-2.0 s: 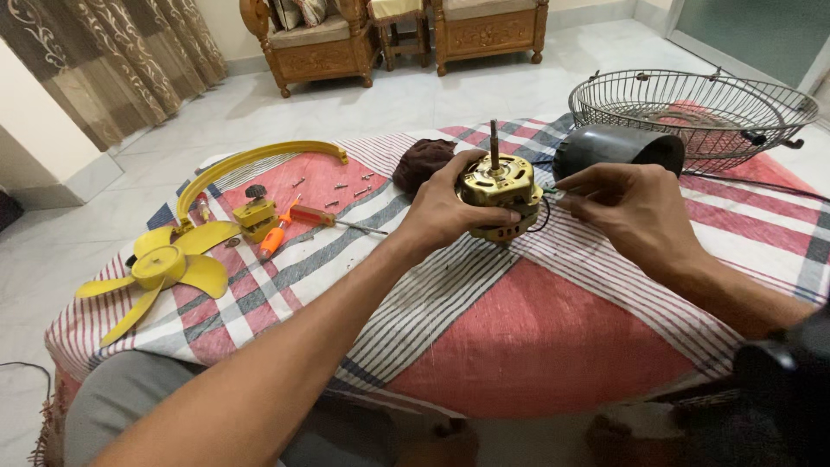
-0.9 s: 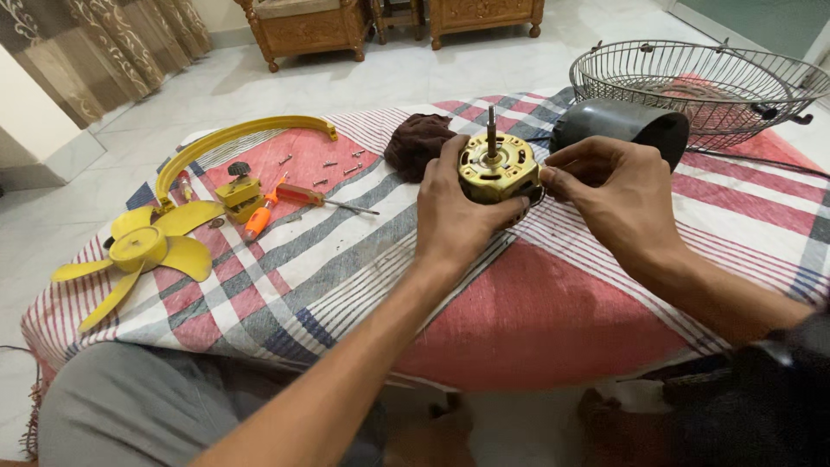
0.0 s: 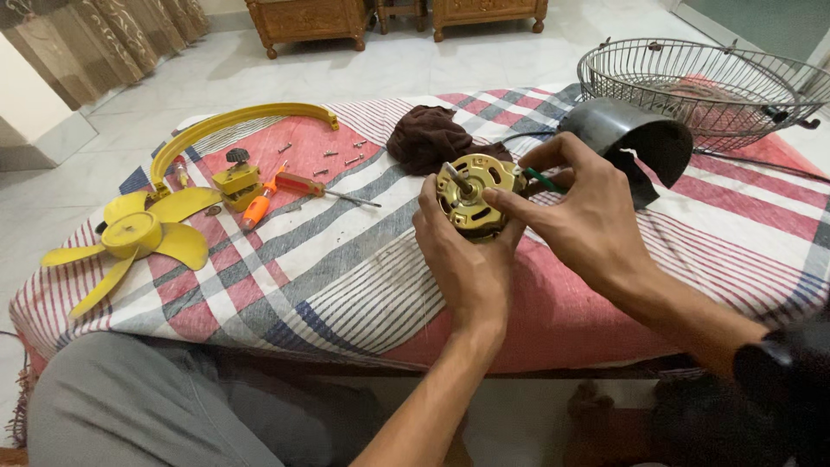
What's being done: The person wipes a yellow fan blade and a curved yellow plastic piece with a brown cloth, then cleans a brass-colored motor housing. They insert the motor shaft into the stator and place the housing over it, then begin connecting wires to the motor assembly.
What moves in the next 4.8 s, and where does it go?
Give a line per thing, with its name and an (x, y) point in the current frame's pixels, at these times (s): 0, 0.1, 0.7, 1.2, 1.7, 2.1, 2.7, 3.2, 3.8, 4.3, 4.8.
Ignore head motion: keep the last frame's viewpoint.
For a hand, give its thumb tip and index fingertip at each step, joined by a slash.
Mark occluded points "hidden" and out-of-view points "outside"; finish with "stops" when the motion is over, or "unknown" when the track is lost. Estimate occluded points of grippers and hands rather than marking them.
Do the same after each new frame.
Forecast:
brass-colored fan motor with wires: (476, 195) (478, 196) (490, 209) (485, 211) (485, 210) (482, 208) (484, 208) (484, 210) (486, 214) stops
left hand: (523, 207)/(434, 171) (527, 211)/(437, 172) (478, 248)/(452, 169) (506, 192)/(525, 153) (508, 195)/(532, 166) (503, 194)/(533, 163) (507, 194)/(537, 168) (508, 197)/(542, 168) (510, 199)/(541, 172) (502, 201)/(541, 175) (510, 198)/(541, 175)
right hand: (489, 202)/(529, 163) (493, 203)/(530, 169) (513, 224)/(540, 182) (509, 223)/(539, 176) (539, 180)/(553, 157) (531, 180)/(550, 156) (536, 181)/(558, 165) (531, 180)/(554, 174) (552, 173)/(563, 145) (397, 130)/(402, 116) (350, 161)/(337, 148)

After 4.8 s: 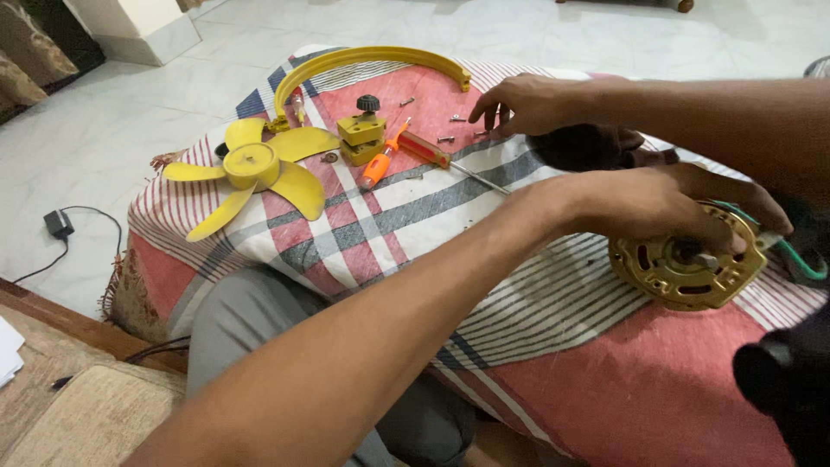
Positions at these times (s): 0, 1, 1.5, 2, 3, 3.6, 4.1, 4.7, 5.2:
brass-colored fan motor with wires: (687, 256) (697, 263) (712, 265) stops
small metal screw: (482, 134) (646, 192) outside (823, 254) hidden hidden hidden hidden hidden
left hand: (735, 253)/(780, 233) (758, 269)/(802, 250) (773, 262)/(811, 238) (769, 262)/(810, 239) (773, 263)/(816, 238) (773, 264)/(811, 244) (776, 266)/(809, 236) (775, 273)/(813, 221) (784, 276)/(811, 211)
right hand: (490, 139)/(476, 119) (790, 124)/(801, 90) outside (818, 259)/(829, 248) (819, 270)/(825, 256) (818, 287)/(807, 259) (817, 270)/(808, 253) (796, 268)/(786, 244) (802, 266)/(773, 247)

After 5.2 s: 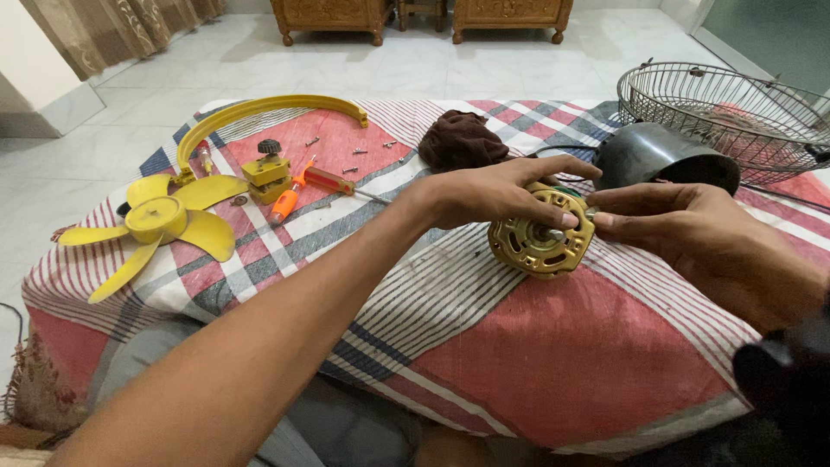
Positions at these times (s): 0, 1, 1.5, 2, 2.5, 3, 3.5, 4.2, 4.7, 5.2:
brass-colored fan motor with wires: (541, 233) (535, 229) (536, 236) (532, 242) (529, 251) (529, 254) (540, 244) (540, 233) (538, 231) (536, 227)
left hand: (577, 227)/(598, 176) (560, 221)/(564, 176) (561, 239)/(568, 186) (556, 257)/(564, 189) (533, 283)/(557, 179) (531, 290)/(561, 188) (537, 286)/(572, 183) (540, 278)/(577, 171) (538, 277)/(575, 174) (536, 266)/(564, 166)
right hand: (600, 218)/(590, 209) (590, 207)/(584, 203) (575, 215)/(579, 192) (571, 221)/(589, 181) (561, 247)/(580, 189) (569, 259)/(595, 199) (577, 262)/(596, 197) (571, 265)/(592, 200) (572, 261)/(602, 194) (571, 240)/(584, 198)

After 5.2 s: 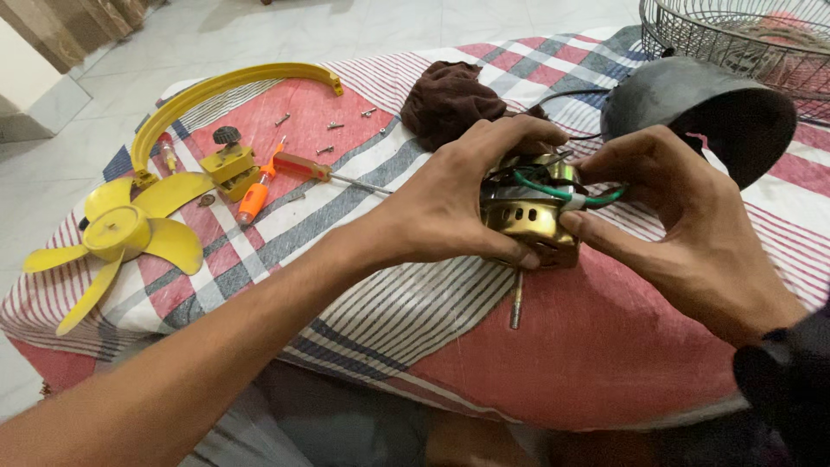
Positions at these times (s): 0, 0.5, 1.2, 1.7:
left hand: (531, 267)/(561, 138) (536, 263)/(567, 138) (537, 259)/(579, 143) (531, 258)/(588, 148)
right hand: (575, 231)/(591, 173) (580, 225)/(586, 183) (586, 221)/(593, 190) (583, 230)/(594, 193)

